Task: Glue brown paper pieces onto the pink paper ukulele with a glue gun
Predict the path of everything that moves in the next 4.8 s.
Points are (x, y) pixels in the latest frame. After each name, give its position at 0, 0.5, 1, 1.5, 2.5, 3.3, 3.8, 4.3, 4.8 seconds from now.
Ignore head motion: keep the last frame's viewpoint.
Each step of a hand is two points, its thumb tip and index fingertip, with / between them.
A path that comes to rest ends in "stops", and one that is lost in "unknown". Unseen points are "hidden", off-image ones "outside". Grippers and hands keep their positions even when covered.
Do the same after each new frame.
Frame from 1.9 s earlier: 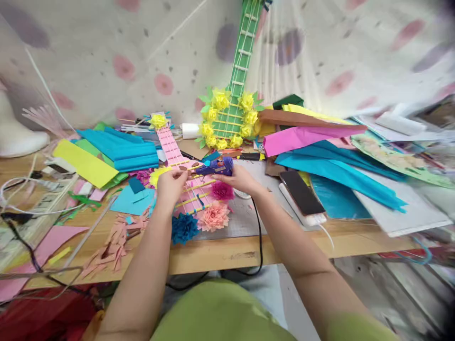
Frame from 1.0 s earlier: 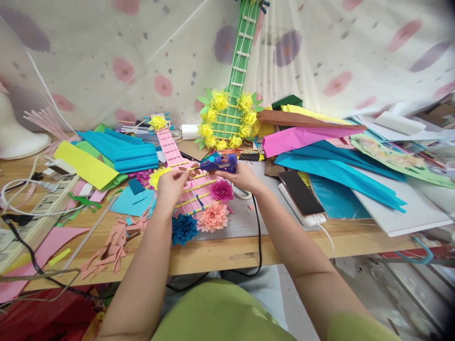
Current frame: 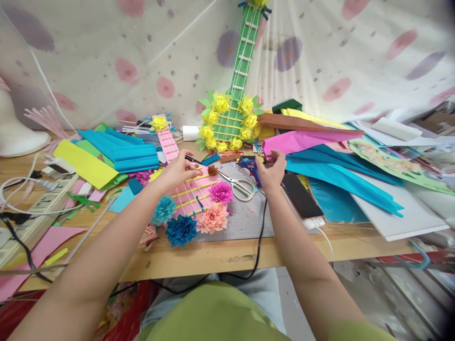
small brown paper piece: (198, 167) (204, 173) (208, 173) (209, 174) (209, 173) hidden hidden hidden hidden
left hand: (201, 174)/(195, 158) (207, 179)/(202, 180) (211, 180)/(208, 180) (210, 182)/(210, 180) (207, 183)/(206, 173) (205, 182)/(208, 176) (187, 162)/(189, 158) (195, 176)/(194, 177) (191, 171)/(189, 172)
right hand: (256, 157)/(268, 151) (231, 165)/(233, 163) (244, 166)/(245, 166) (246, 167)/(246, 167) (239, 172)/(239, 173) (241, 174)/(241, 173) (268, 169)/(268, 167) (257, 174)/(260, 167) (255, 173)/(260, 168)

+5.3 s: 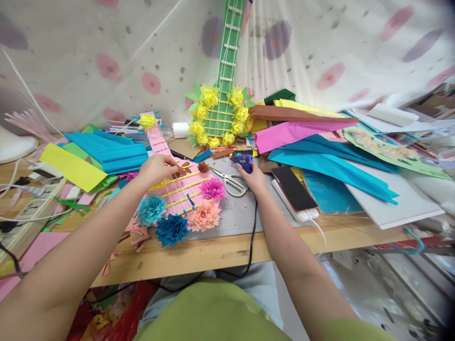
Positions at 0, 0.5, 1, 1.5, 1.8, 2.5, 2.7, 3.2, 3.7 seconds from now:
blue glue gun: (244, 161) (241, 151) (212, 164) (213, 163) (216, 162) (246, 163) (247, 162) (245, 165) (245, 165)
small brown paper piece: (181, 168) (185, 165) (187, 166) (187, 166) (188, 166) (186, 165) (187, 167) (187, 166) (195, 166)
left hand: (177, 170)/(177, 172) (188, 167)/(181, 171) (189, 168)/(184, 171) (188, 168)/(186, 170) (191, 167)/(188, 170) (190, 168)/(183, 165) (189, 167)/(180, 162) (196, 166)/(182, 159) (195, 167)/(185, 156)
right hand: (239, 169)/(244, 169) (234, 157)/(235, 161) (207, 172)/(208, 169) (208, 170)/(211, 171) (209, 169)/(215, 172) (240, 167)/(247, 170) (241, 167)/(248, 169) (213, 167)/(220, 150) (203, 169)/(203, 154)

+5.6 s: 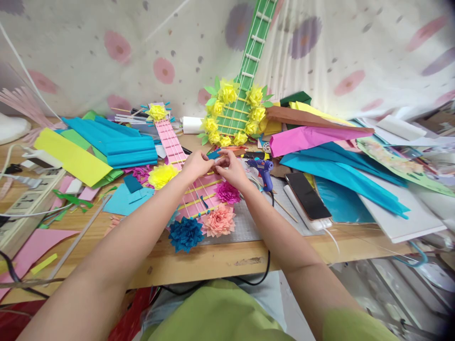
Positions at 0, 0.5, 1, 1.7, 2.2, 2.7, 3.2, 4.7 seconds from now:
small brown paper piece: hidden hidden hidden (188, 172) (188, 172) (188, 172) (189, 165) (207, 168)
right hand: (217, 169)/(218, 155) (220, 167)/(220, 153) (231, 167)/(231, 153) (274, 164)/(280, 161) (265, 168)/(272, 163) (257, 171)/(267, 166) (253, 174)/(261, 172) (208, 168)/(215, 163)

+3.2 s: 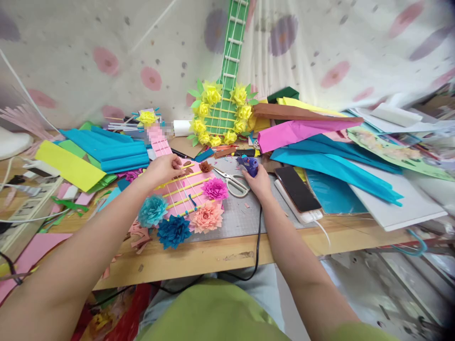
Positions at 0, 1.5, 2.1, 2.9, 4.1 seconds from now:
blue glue gun: (249, 164) (249, 166) (249, 166) (249, 166) (215, 167)
small brown paper piece: (177, 166) (192, 168) (192, 165) (186, 168) (181, 173)
left hand: (185, 173)/(180, 168) (197, 175)/(187, 168) (190, 164)/(188, 165) (191, 168)/(184, 170) (185, 177)/(173, 171)
right hand: (242, 171)/(251, 169) (193, 168)/(200, 162) (198, 165)/(202, 159) (258, 148)/(266, 146) (205, 176)/(206, 173)

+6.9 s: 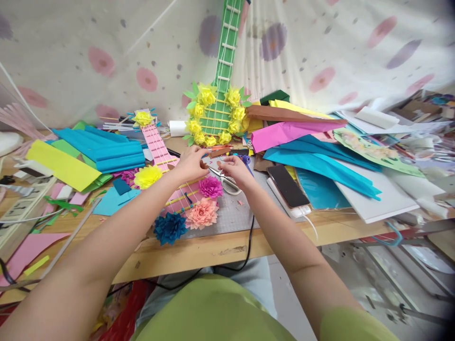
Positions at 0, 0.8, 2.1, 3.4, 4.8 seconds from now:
small brown paper piece: (212, 154) (205, 162) (204, 164) hidden hidden
left hand: (207, 171)/(210, 154) (203, 166)/(207, 160) (204, 173)/(204, 158) (183, 165)/(178, 165) (188, 161)/(181, 163)
right hand: (218, 165)/(225, 160) (207, 174)/(209, 172) (210, 166)/(210, 163) (244, 162)/(248, 162) (238, 168)/(245, 165)

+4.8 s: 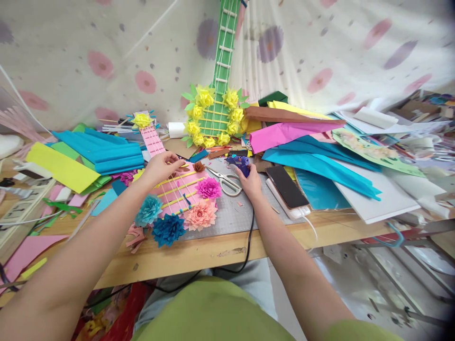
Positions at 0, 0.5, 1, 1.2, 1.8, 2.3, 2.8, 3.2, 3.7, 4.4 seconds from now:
blue glue gun: (240, 163) (240, 163) (234, 149) (228, 150) (209, 159) (206, 162) (206, 161) (209, 159) (243, 159) (246, 167)
small brown paper piece: (176, 164) (177, 166) (180, 165) (180, 165) (180, 165) (180, 166) (182, 165) (182, 164) (186, 161) (203, 155)
left hand: (186, 163)/(179, 164) (180, 172)/(176, 153) (184, 172)/(178, 161) (180, 175)/(178, 163) (177, 169)/(172, 160) (179, 171)/(172, 160) (180, 171)/(172, 161) (182, 171)/(174, 161) (189, 162)/(180, 156) (200, 155)/(187, 154)
right hand: (237, 169)/(244, 166) (237, 169)/(242, 169) (228, 156)/(231, 157) (223, 159)/(226, 160) (204, 169)/(205, 164) (201, 170)/(206, 170) (201, 170)/(207, 171) (201, 168)/(207, 169) (237, 164)/(243, 164) (209, 156)/(213, 156)

